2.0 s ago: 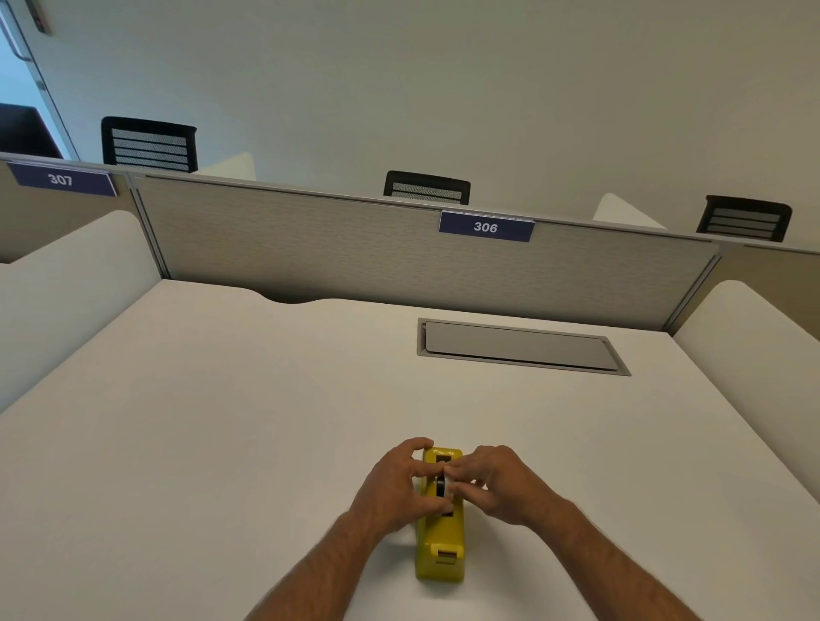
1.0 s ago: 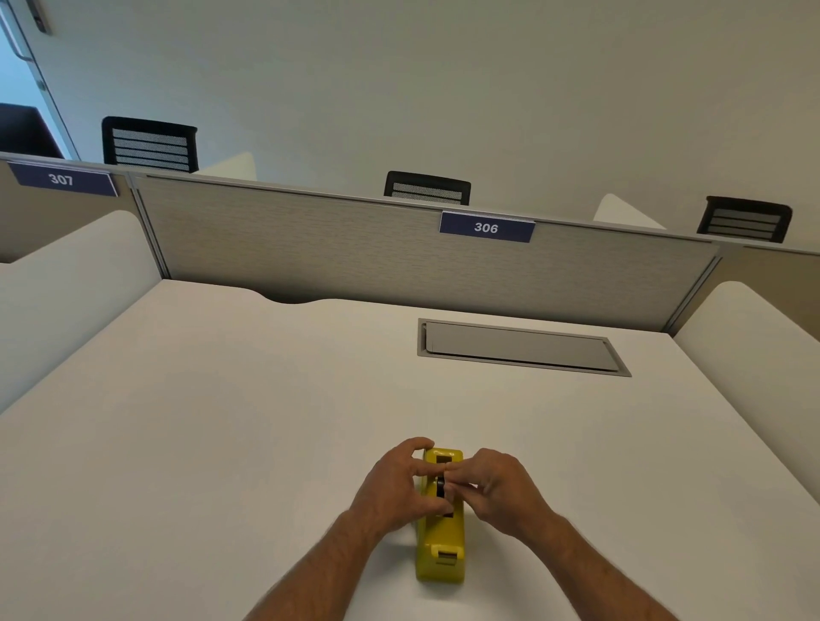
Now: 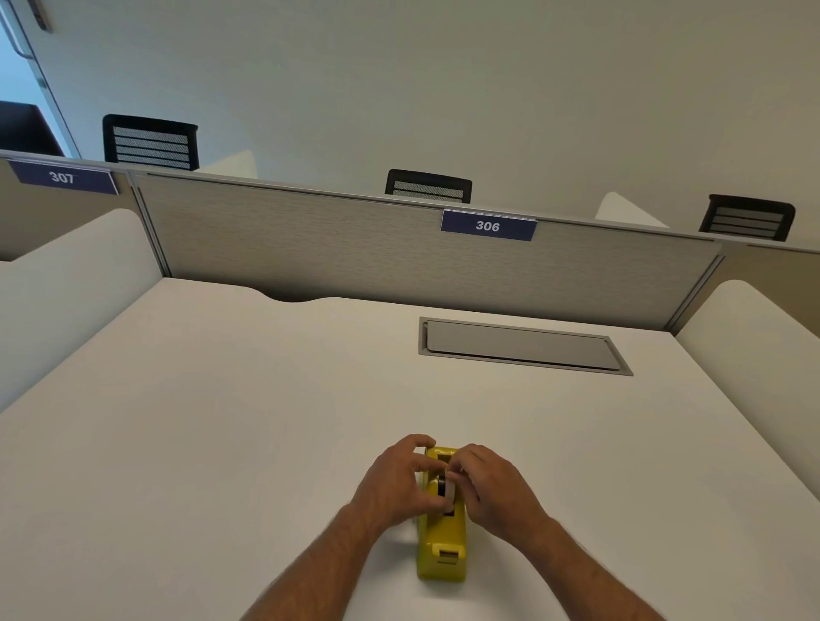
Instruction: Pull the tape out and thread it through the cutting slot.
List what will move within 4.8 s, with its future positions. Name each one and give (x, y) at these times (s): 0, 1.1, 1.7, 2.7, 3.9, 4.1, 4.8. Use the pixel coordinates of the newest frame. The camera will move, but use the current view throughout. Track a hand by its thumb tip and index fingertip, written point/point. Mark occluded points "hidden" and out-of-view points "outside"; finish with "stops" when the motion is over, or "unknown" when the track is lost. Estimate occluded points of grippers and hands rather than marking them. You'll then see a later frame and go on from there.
left hand: (458, 507)/(451, 465) (458, 511)/(446, 466) (459, 485)/(453, 461) (451, 532)/(444, 447) stops
right hand: (452, 472)/(454, 473) (456, 451)/(461, 450) (451, 454)/(457, 452) (453, 485)/(456, 484) outside/(444, 587) outside/(442, 595) outside/(445, 580)

